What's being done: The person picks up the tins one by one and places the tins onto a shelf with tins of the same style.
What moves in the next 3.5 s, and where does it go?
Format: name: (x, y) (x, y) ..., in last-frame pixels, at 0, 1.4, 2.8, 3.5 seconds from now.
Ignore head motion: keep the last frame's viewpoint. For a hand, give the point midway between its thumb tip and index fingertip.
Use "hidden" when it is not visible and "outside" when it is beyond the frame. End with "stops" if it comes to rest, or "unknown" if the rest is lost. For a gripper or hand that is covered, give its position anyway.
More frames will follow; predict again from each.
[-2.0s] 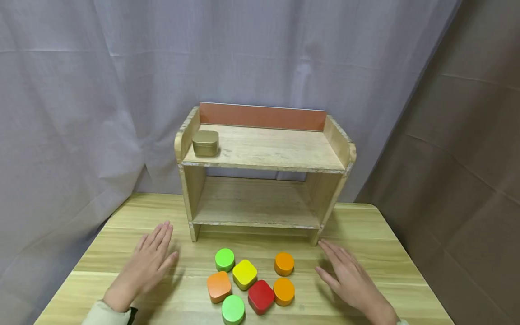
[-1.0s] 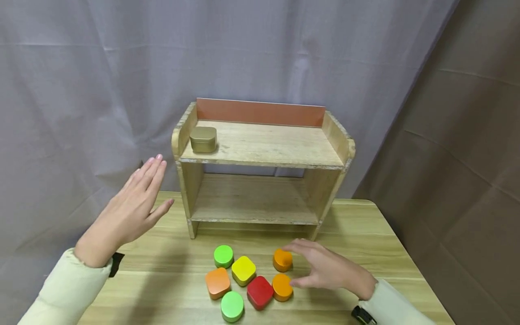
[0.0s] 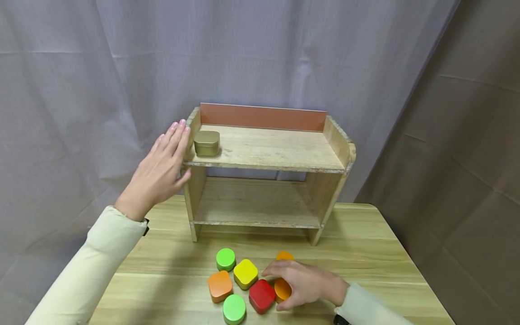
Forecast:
red square tin: (262, 296) (261, 295) (266, 272) (268, 243)
right hand: (277, 290) (271, 291) (276, 271) (279, 242)

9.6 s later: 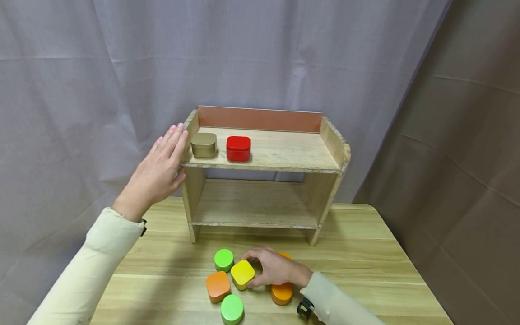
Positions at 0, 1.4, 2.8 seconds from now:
yellow square tin: (242, 274) (257, 266) (269, 203)
right hand: (251, 272) (267, 265) (280, 204)

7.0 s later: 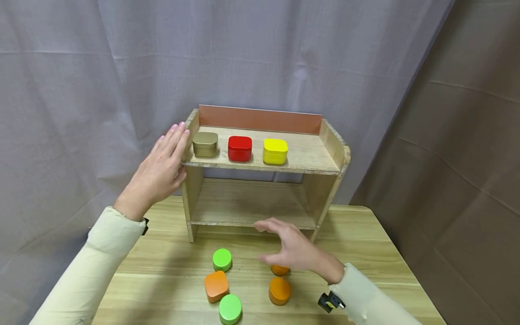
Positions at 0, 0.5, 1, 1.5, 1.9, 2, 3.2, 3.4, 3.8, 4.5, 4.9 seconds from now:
orange square tin: (216, 286) (216, 286) (216, 286) (216, 286) (215, 287) (215, 287) (236, 274) (244, 270) (260, 258) (282, 232) (296, 214)
right hand: (264, 241) (246, 265) (238, 273) (231, 279) (227, 284) (227, 284) (249, 271) (256, 267) (273, 256) (295, 231) (310, 213)

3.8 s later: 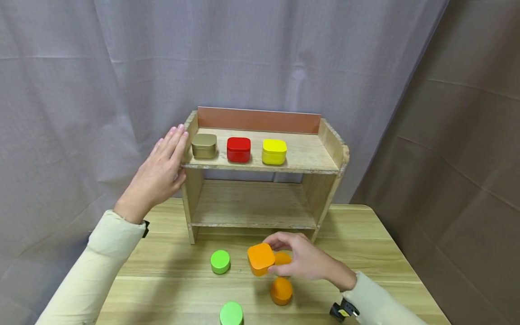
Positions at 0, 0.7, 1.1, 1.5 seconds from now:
orange square tin: (261, 258) (282, 232) (296, 214) (310, 182)
right hand: (273, 256) (295, 231) (310, 213) (324, 182)

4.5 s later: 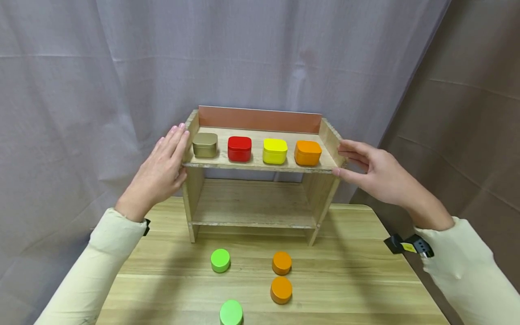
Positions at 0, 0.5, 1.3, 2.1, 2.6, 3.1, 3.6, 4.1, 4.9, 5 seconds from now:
orange round tin: (282, 263) (282, 263) (282, 263) (282, 263) (281, 262) (281, 259) (269, 257) (248, 248) (219, 225) (218, 221)
right hand: (344, 158) (335, 198) (302, 247) (292, 262) (289, 264) (288, 260) (277, 256) (258, 248) (229, 225) (228, 222)

